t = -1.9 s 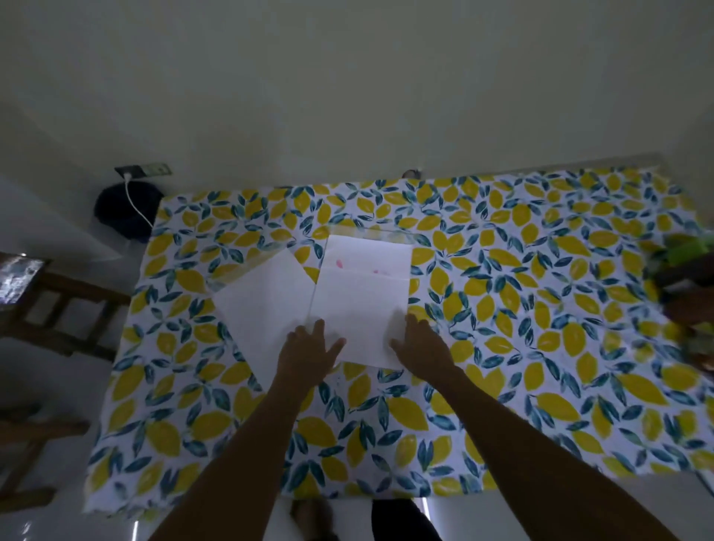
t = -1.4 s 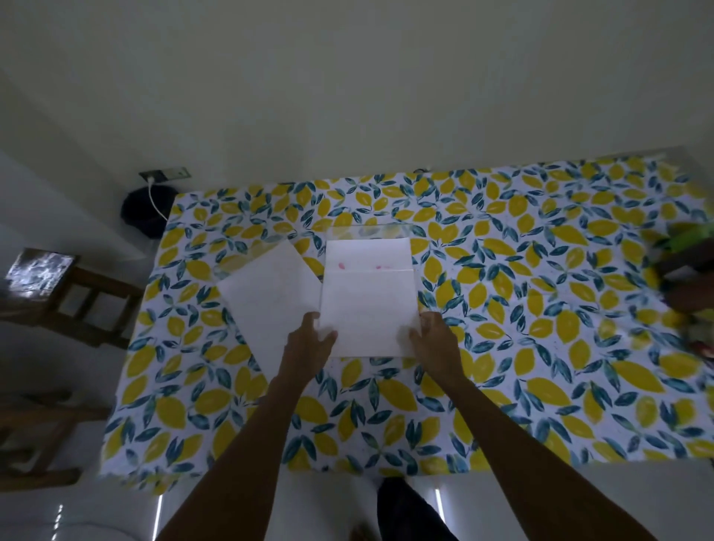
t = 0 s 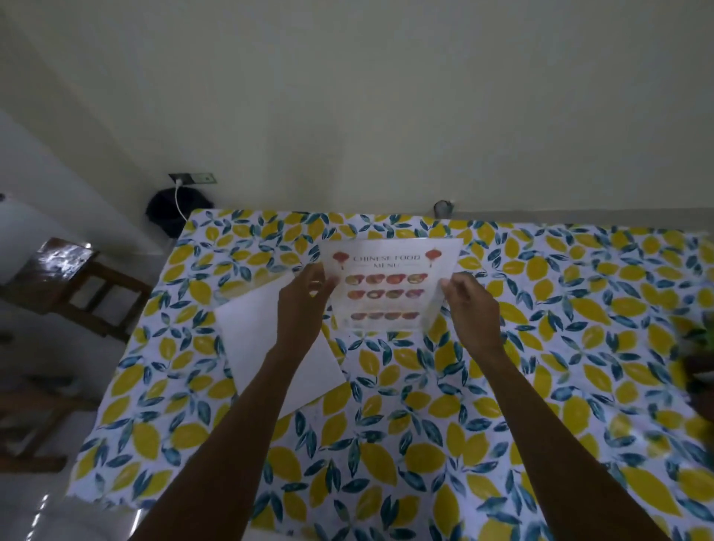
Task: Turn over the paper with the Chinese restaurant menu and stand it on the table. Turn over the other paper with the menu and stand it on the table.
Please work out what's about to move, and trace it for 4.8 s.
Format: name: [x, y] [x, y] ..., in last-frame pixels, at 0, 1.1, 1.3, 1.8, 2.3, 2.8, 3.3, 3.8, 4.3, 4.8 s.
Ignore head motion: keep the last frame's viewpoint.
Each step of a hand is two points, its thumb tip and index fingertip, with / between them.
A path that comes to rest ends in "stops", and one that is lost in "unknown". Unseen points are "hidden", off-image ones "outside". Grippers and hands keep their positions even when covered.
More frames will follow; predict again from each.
Thai food menu stand: [271, 346] [271, 346] [271, 346] [271, 346] [248, 370] [204, 420] [223, 322] [254, 284] stops
left hand: [336, 278]/[332, 279] [290, 348]/[278, 333] [238, 388]/[226, 375] [236, 402]/[230, 393] [189, 403]/[196, 419] [140, 444]/[147, 419] [154, 312]/[162, 314] [216, 316]/[201, 320] stops
right hand: [445, 282]/[447, 293] [409, 339]/[424, 322] [352, 369]/[364, 348] [319, 381]/[335, 363] [309, 403]/[316, 382] [234, 470]/[271, 429] [282, 325]/[288, 323] [303, 310]/[305, 323] stops

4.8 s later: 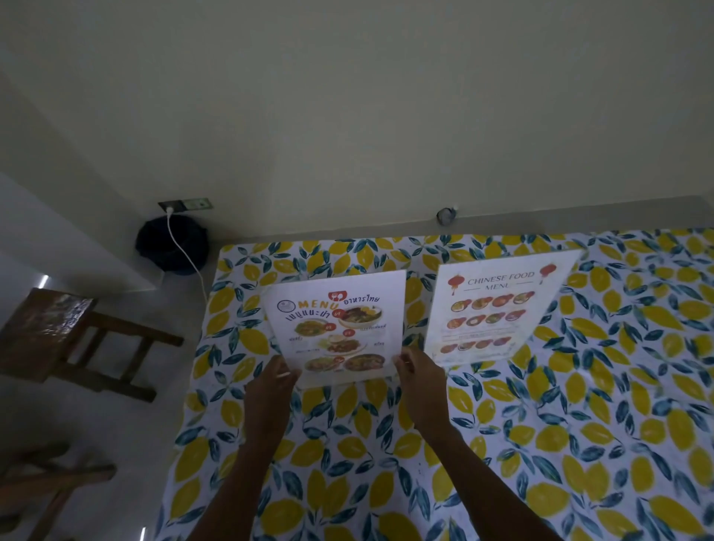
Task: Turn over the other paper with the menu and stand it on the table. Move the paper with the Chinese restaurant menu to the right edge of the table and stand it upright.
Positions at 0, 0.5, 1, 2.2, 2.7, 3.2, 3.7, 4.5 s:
Chinese food menu stand: [492, 313] [492, 313] [492, 313] [489, 316] [563, 359] outside outside outside
left hand: [297, 368]/[290, 378] [318, 384]/[282, 356] [351, 437]/[320, 402] [440, 355]/[427, 354] [515, 401]/[491, 399] outside outside outside
right hand: [397, 355]/[399, 366] [401, 369]/[400, 363] [459, 428]/[459, 397] [545, 335]/[545, 342] [619, 381]/[627, 388] outside outside outside

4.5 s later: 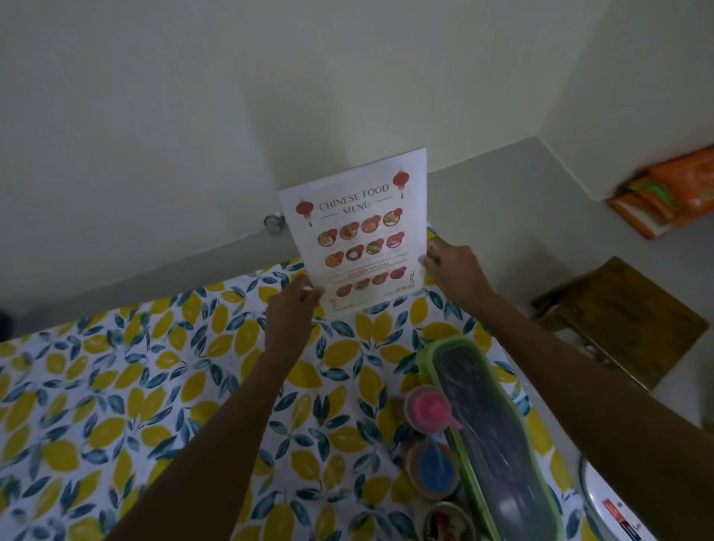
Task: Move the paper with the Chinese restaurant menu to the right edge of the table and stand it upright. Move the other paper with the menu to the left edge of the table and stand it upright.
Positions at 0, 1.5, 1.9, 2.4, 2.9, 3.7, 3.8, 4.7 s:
Chinese food menu stand: [361, 236] [359, 257] [359, 257] hidden hidden hidden hidden hidden
left hand: [319, 287]/[314, 292] [120, 511]/[104, 459] outside outside outside outside outside outside
right hand: [422, 257]/[433, 260] [220, 474]/[245, 411] outside outside outside outside outside outside

